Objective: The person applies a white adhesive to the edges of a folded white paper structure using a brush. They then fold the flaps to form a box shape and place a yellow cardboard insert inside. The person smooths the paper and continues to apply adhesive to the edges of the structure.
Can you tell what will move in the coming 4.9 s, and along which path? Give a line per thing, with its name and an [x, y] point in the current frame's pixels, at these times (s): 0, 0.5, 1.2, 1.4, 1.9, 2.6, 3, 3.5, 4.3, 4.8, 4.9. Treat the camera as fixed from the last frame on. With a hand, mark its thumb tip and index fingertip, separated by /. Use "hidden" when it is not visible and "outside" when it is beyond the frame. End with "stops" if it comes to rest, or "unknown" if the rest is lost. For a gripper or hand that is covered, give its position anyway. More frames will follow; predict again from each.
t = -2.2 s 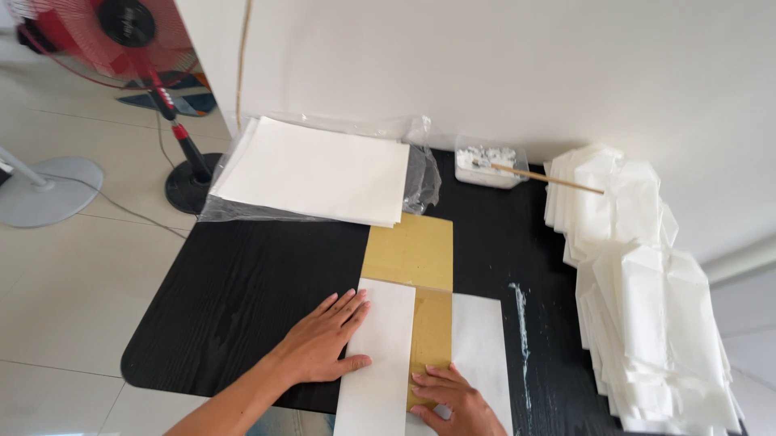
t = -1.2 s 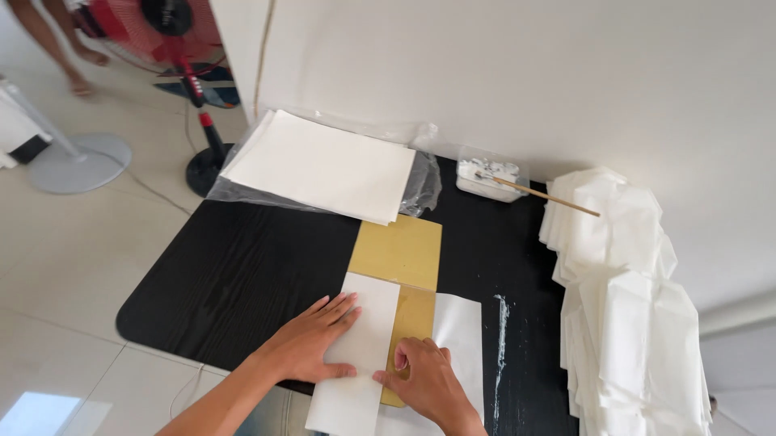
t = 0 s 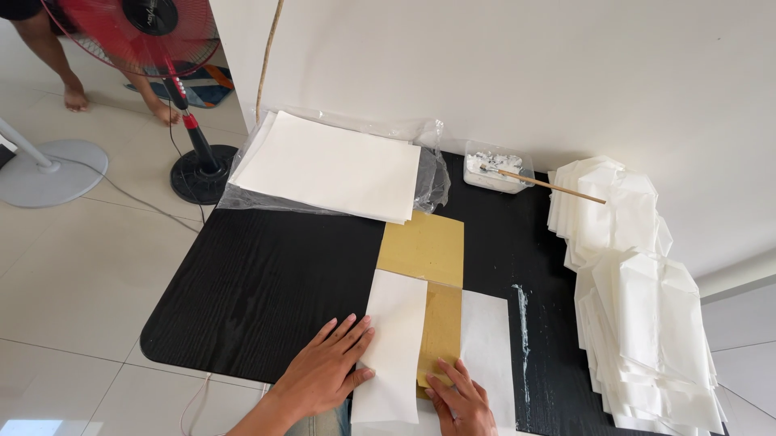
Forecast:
folded white paper sheet: [427, 361] [426, 359] [427, 360] [423, 358] [427, 340] [430, 339] [431, 339] [431, 344] stops
yellow cardboard template: [430, 292] [430, 292] [430, 292] [430, 292] [429, 278] [432, 273] [431, 273] [433, 276] [431, 295] stops
left hand: [374, 372]/[373, 329] [376, 355]/[379, 318] [383, 371]/[401, 302] [379, 376]/[403, 292] [389, 359]/[403, 283] [379, 375]/[393, 322] [363, 423]/[384, 372] [391, 353]/[398, 333] [420, 370]/[409, 297] [419, 365]/[407, 297] [417, 352]/[407, 298]
right hand: [432, 392]/[428, 378] [429, 397]/[424, 381] [444, 378]/[441, 363] [433, 350]/[436, 342] [415, 303]/[427, 301] [413, 299]/[436, 301] [413, 299]/[439, 299] [414, 300]/[435, 302] [457, 287]/[480, 284] [477, 313]/[496, 329] [474, 321]/[482, 333]

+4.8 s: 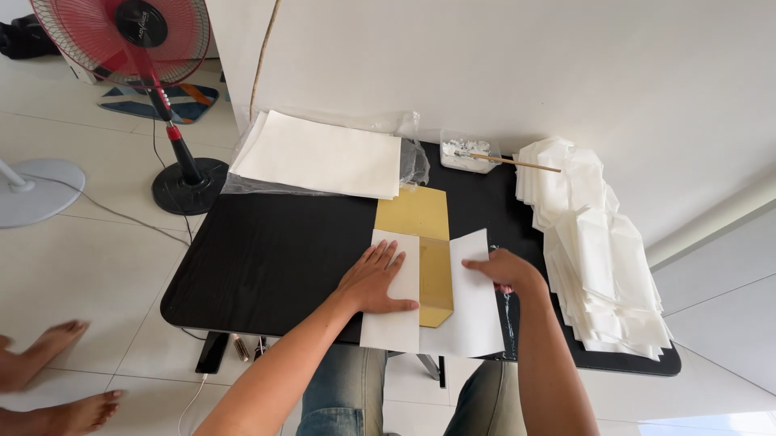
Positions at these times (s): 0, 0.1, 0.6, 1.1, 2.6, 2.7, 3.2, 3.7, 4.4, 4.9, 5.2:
folded white paper sheet: [428, 293] [427, 294] [413, 293] [412, 291] [416, 289] [415, 290] [417, 288] [416, 287] [425, 287] [442, 289] [438, 289]
yellow cardboard template: [423, 247] [424, 248] [422, 226] [418, 206] stops
left hand: [420, 305]/[403, 256] [417, 295]/[403, 257] [416, 286]/[407, 257] [431, 284]/[421, 257] [404, 303]/[398, 247] [405, 303]/[398, 246] [427, 278]/[416, 245] [426, 282]/[425, 257] [426, 289]/[418, 254] [458, 337]/[447, 272] [457, 325]/[446, 273]
right hand: [464, 261]/[482, 275] [463, 267]/[470, 280] [429, 265]/[427, 279] [428, 283]/[429, 267] [432, 257]/[430, 246] [430, 260]/[428, 247] [426, 265]/[424, 246] [435, 278]/[435, 257] [480, 319]/[494, 298] [491, 336]/[499, 328] [488, 338]/[494, 331]

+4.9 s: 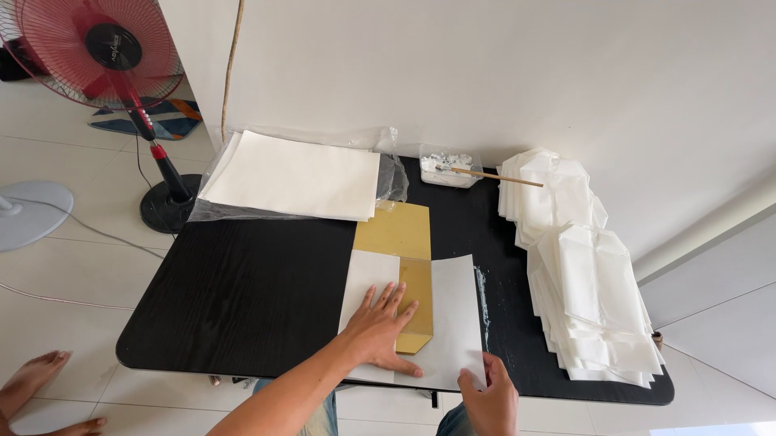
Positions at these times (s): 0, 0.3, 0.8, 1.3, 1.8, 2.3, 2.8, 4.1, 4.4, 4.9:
folded white paper sheet: [412, 321] [409, 320] [409, 318] [400, 320] [409, 322] [393, 322] stops
yellow cardboard template: [403, 266] [403, 266] [401, 266] [401, 267] [399, 266] [402, 265] [399, 240] stops
left hand: [424, 378]/[417, 302] [424, 363]/[417, 302] [399, 331]/[383, 286] [363, 331]/[361, 298] [363, 332]/[359, 292] [379, 345]/[378, 283] [389, 325]/[385, 270] [397, 314]/[394, 268] [387, 303]/[383, 268] [373, 332]/[379, 272]
right hand: [464, 371]/[474, 361] [461, 373]/[470, 363] [463, 354]/[469, 354] [460, 301]/[457, 316] [471, 298]/[484, 309] [427, 294]/[419, 300] [410, 301]/[413, 316] [415, 314]/[420, 289] [413, 310]/[419, 292] [406, 329]/[413, 284]

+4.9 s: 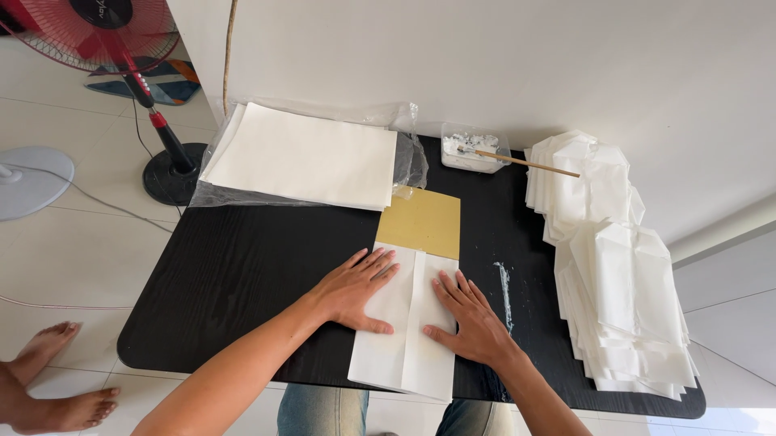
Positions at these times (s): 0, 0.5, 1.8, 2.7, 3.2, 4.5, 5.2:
left hand: [392, 330]/[398, 264] [394, 337]/[401, 263] [422, 358]/[422, 291] [416, 357]/[417, 270] [415, 357]/[415, 267] [412, 361]/[411, 271] [406, 341]/[396, 299]
right hand: [427, 327]/[434, 278] [412, 327]/[429, 272] [438, 324]/[444, 290] [453, 412]/[452, 372] [454, 321]/[453, 300] [440, 429]/[442, 407] [417, 398]/[417, 392]

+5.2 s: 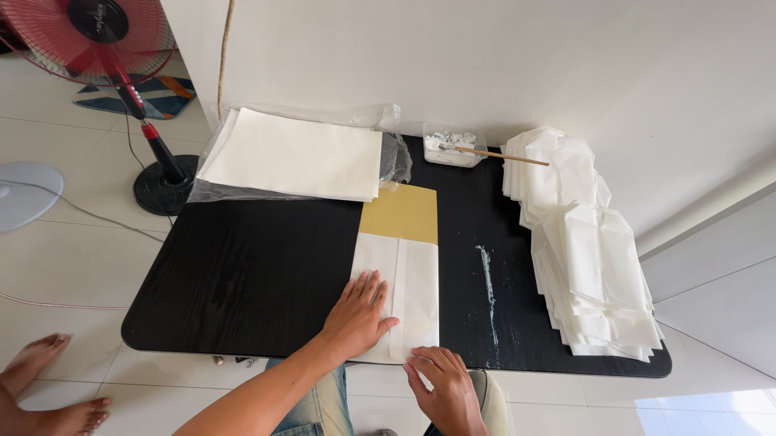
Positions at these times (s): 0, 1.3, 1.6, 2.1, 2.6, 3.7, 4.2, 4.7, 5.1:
folded white paper sheet: [394, 302] [415, 303] [415, 302] [417, 300] [418, 296] [418, 280] [422, 304] stops
wooden glue brush: [493, 155] [493, 155] [493, 155] [493, 155] [493, 155] [514, 140] [562, 272] [528, 312] [522, 308]
left hand: [396, 319]/[385, 282] [421, 308]/[402, 278] [440, 300]/[443, 258] [450, 299]/[458, 265] stops
right hand: [408, 368]/[407, 363] [481, 360]/[493, 351] [483, 367]/[490, 353] [529, 307]/[529, 308] [513, 176]/[509, 191] [521, 139]/[510, 138] [566, 269]/[553, 266] [529, 316]/[522, 299] [519, 308]/[513, 293]

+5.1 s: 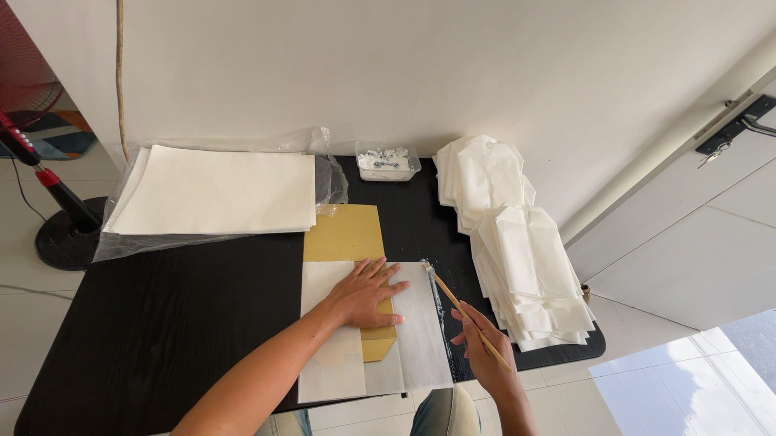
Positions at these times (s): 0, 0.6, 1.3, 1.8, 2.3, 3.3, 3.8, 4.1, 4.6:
wooden glue brush: [469, 319] [474, 317] [477, 327] [467, 313] [490, 338] [501, 381] outside [554, 415] [431, 173]
right hand: [467, 319]/[459, 304] [477, 322]/[463, 304] [478, 331]/[461, 319] [470, 313]/[457, 308] [492, 335]/[475, 334] [499, 384]/[478, 374] outside [563, 414]/[540, 404] [429, 174]/[427, 170]

